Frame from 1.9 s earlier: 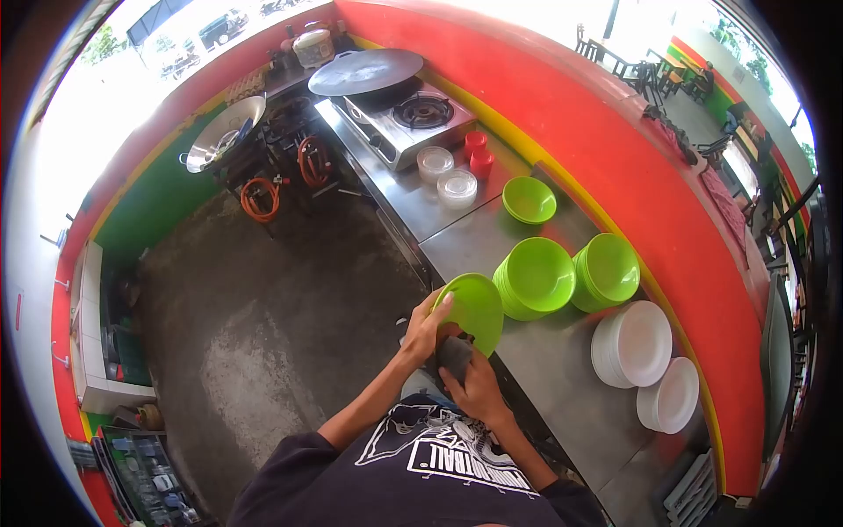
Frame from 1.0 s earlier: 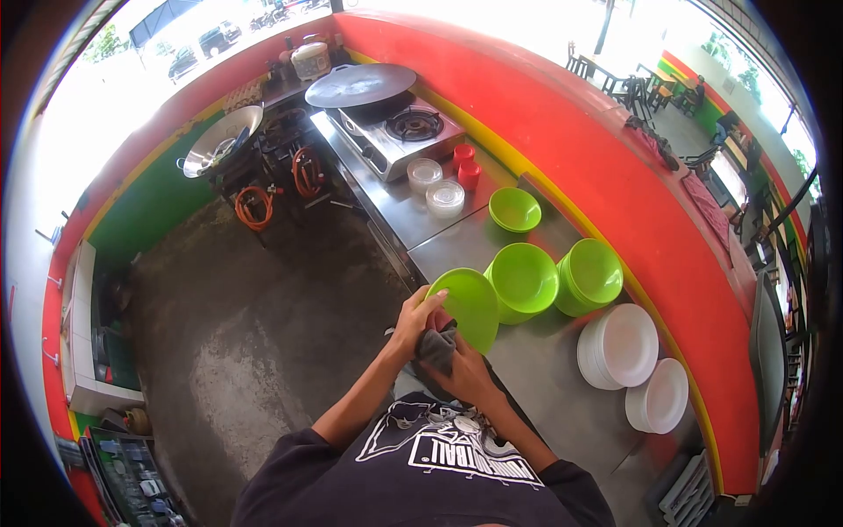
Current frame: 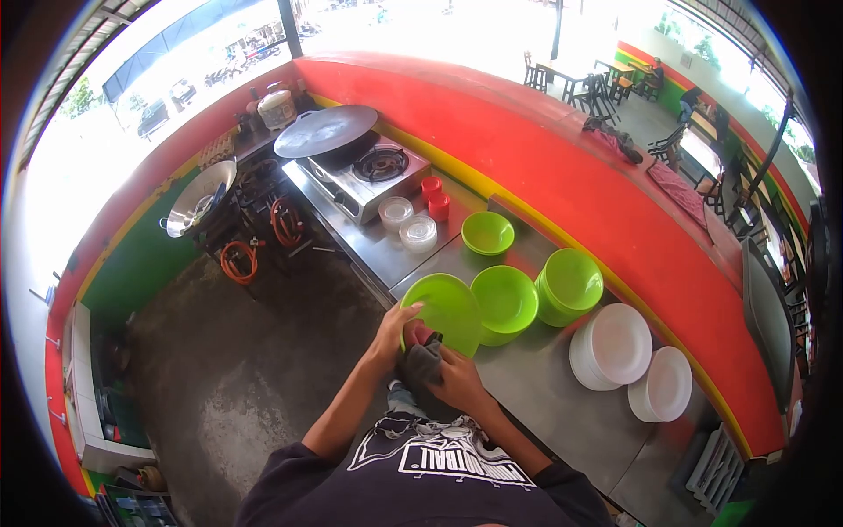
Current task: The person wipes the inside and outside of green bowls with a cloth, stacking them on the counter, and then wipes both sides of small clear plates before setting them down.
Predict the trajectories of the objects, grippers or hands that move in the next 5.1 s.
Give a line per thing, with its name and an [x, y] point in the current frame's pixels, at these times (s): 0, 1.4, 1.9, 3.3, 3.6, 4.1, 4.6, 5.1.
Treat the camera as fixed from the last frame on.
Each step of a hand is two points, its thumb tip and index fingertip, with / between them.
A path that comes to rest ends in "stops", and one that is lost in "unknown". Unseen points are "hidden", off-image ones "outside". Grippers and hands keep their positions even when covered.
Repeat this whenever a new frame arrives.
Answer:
green plastic bowl: [441, 315] [442, 336] [453, 355] [426, 323] [449, 320] [479, 350] [511, 347] [503, 303]
grey and pink cloth: [421, 354] [433, 366] [498, 361] [472, 351] [464, 350] [516, 332] [550, 358] [536, 325]
left hand: [418, 306]/[430, 302] [412, 320]/[429, 325] [412, 321]/[433, 315] [377, 304]/[406, 310] [412, 315]/[438, 328] [451, 331]/[443, 362] [494, 325]/[502, 297] [479, 289]/[483, 262]
right hand: [425, 378]/[424, 358] [424, 385]/[430, 360] [520, 364]/[508, 340] [442, 386]/[444, 364] [432, 384]/[440, 356] [523, 332]/[506, 322] [563, 358]/[548, 345] [529, 318]/[539, 319]

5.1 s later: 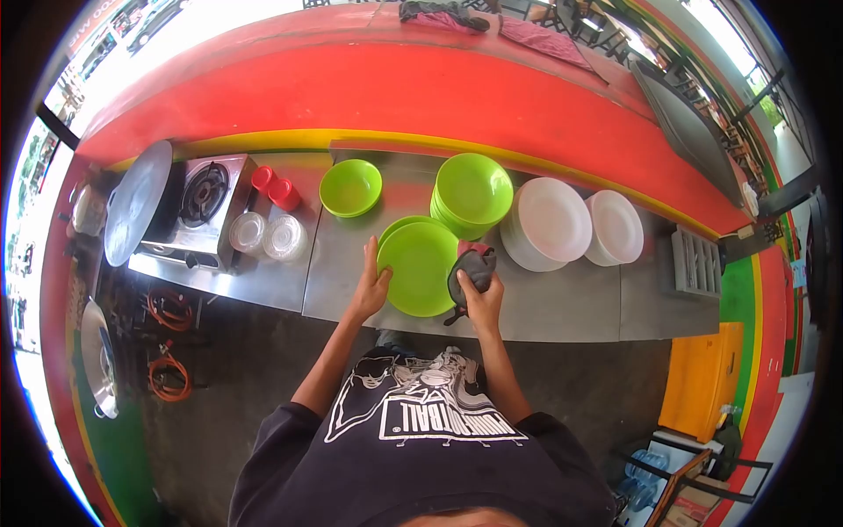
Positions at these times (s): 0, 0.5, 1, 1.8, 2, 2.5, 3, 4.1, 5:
green plastic bowl: [350, 186] [350, 186] [351, 185] [340, 178] [338, 176] [356, 193] [334, 199] [312, 207] [309, 222]
grey and pink cloth: [472, 273] [474, 284] [405, 323] [407, 328] [442, 323] [381, 197] [394, 205] [334, 214] [308, 273]
left hand: [386, 269]/[370, 237] [387, 254]/[383, 225] [346, 198]/[338, 207] [325, 179]/[320, 165] [320, 176]/[319, 164] [340, 182]/[346, 165] [307, 191]/[314, 178] [270, 200]/[294, 192] [266, 209]/[295, 206]
right hand: [460, 272]/[469, 262] [472, 271]/[480, 269] [422, 299]/[415, 308] [415, 313]/[410, 320] [461, 307]/[444, 310] [386, 212]/[385, 188] [391, 215]/[389, 197] [327, 234]/[336, 213] [296, 303]/[305, 276]

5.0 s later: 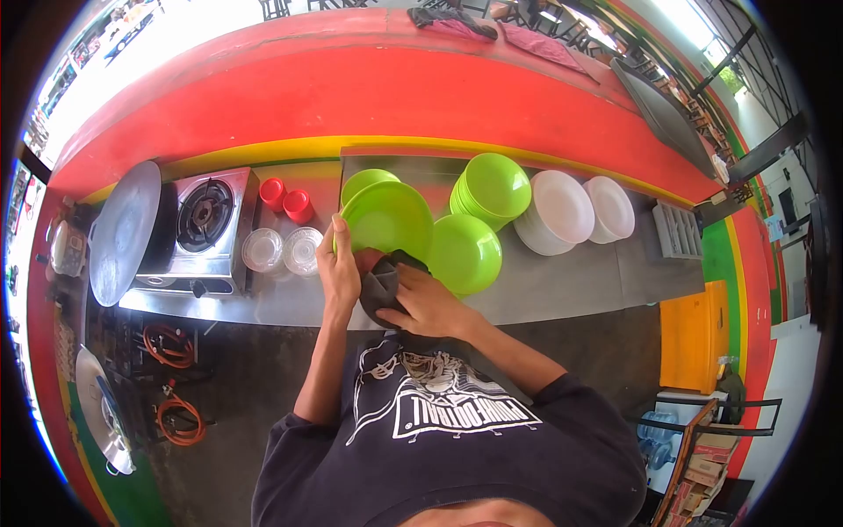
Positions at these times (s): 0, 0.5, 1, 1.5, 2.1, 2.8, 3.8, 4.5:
green plastic bowl: [386, 228] [384, 232] [380, 237] [337, 264] [408, 331] [504, 379] [484, 365] [503, 359]
grey and pink cloth: [385, 282] [390, 262] [367, 287] [347, 317] [431, 354] [515, 401] [502, 391] [491, 353]
left hand: [339, 217]/[357, 214] [336, 214]/[359, 211] [330, 220]/[352, 216] [303, 272]/[311, 253] [383, 355]/[380, 336] [489, 402]/[482, 384] [479, 394]/[461, 379] [485, 378]/[478, 355]
right hand: [378, 314]/[379, 285] [397, 295]/[393, 256] [379, 310]/[369, 284] [362, 334]/[344, 311] [454, 376]/[432, 363] [537, 408]/[515, 402] [517, 400]/[506, 390] [505, 349]/[492, 344]

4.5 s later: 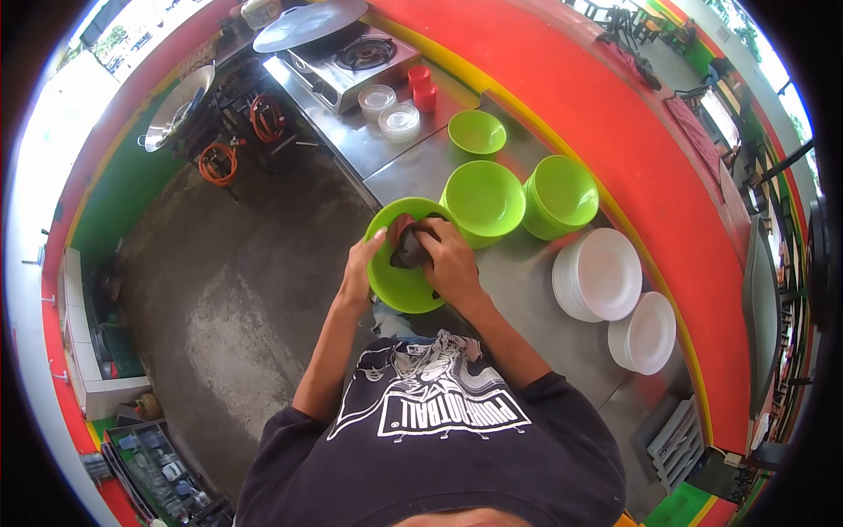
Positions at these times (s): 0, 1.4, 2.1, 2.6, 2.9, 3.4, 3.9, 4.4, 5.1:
green plastic bowl: [412, 254] [399, 245] [431, 281] [429, 305] [420, 265] [421, 290] [410, 284] [408, 295] [395, 262]
grey and pink cloth: [411, 242] [396, 268] [443, 250] [435, 283] [467, 295] [457, 253] [438, 254] [408, 248] [412, 276]
left hand: [379, 231]/[400, 226] [356, 224]/[383, 218] [401, 249]/[420, 246] [408, 291]/[385, 272] [371, 226]/[392, 248] [380, 253]/[403, 272] [364, 249]/[393, 261] [389, 237]/[402, 252] [351, 269]/[379, 256]
right hand: [426, 258]/[418, 234] [404, 298]/[409, 273] [452, 251]/[457, 222] [438, 274]/[428, 270] [475, 265]/[454, 257] [466, 269]/[467, 248] [450, 288]/[447, 258] [423, 270]/[406, 244] [418, 324]/[403, 296]

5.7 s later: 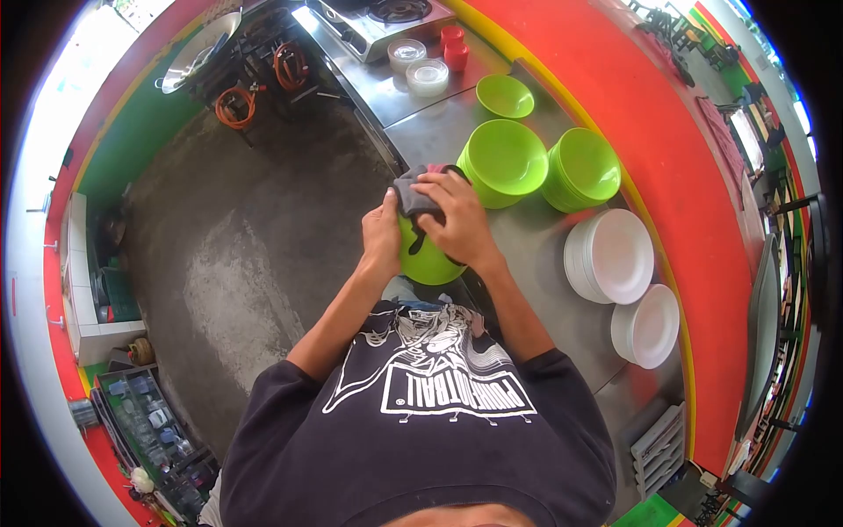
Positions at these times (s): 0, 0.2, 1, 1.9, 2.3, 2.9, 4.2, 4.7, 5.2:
green plastic bowl: [429, 242] [434, 239] [454, 226] [526, 146] [516, 142] [519, 150] [517, 157] stops
green plastic bowl: [504, 96] [504, 96] [504, 96] [504, 96] [504, 96] [504, 96] [510, 100] [503, 106] [453, 77]
grey and pink cloth: [421, 192] [420, 187] [483, 169] [529, 199] [561, 156] [543, 193] [532, 160] [464, 133] [447, 76]
left hand: [389, 189]/[413, 199] [375, 178]/[401, 175] [439, 163]/[451, 190] [500, 124]/[483, 119] [493, 127]/[483, 127] [486, 125]/[510, 104] [493, 98]/[481, 107] [489, 94]/[494, 96] [447, 47]/[450, 70]
right hand: [421, 220]/[419, 189] [408, 236]/[398, 201] [494, 188]/[487, 160] [580, 163]/[556, 147] [566, 165]/[561, 154] [536, 184]/[558, 189] [526, 160]/[548, 167] [454, 131]/[473, 141] [432, 90]/[453, 75]

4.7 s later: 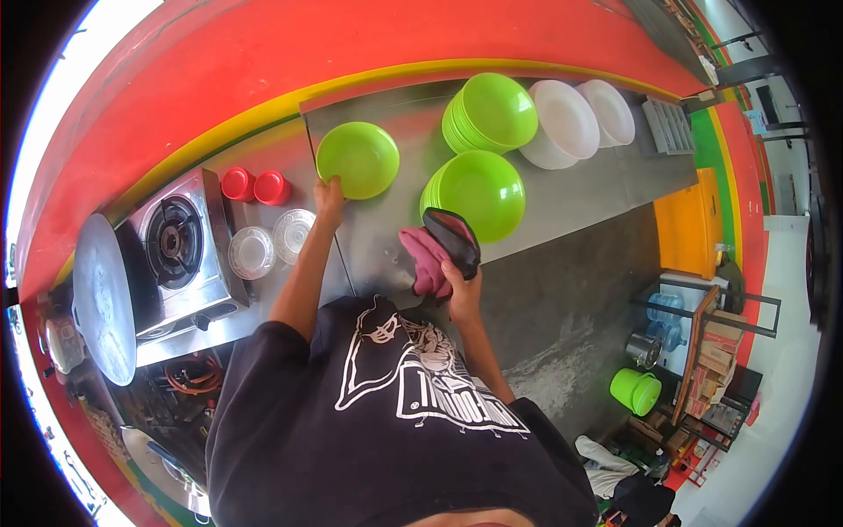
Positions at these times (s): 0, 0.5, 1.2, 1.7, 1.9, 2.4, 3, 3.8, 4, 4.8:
green plastic bowl: [357, 159] [351, 234] [352, 241] [365, 255] [346, 250] [336, 249] [317, 256] [337, 244] [332, 249] [311, 243]
grey and pink cloth: [440, 250] [345, 240] [353, 272] [345, 296] [333, 290] [331, 298] [328, 302] [328, 279] [339, 247] [325, 292]
left hand: [337, 172]/[337, 164] [303, 229]/[325, 228] [303, 226]/[325, 225] [316, 234]/[335, 231] [294, 230]/[320, 234] [299, 240]/[321, 236] [279, 248]/[305, 241] [299, 234]/[318, 217] [293, 238]/[312, 222] [270, 246]/[289, 226]
right hand: [442, 264]/[448, 242] [362, 266]/[349, 233] [375, 304]/[355, 260] [340, 328]/[330, 267] [341, 321]/[323, 283] [346, 317]/[322, 290] [349, 322]/[316, 297] [332, 314]/[309, 273] [354, 275]/[329, 239] [350, 310]/[313, 288]

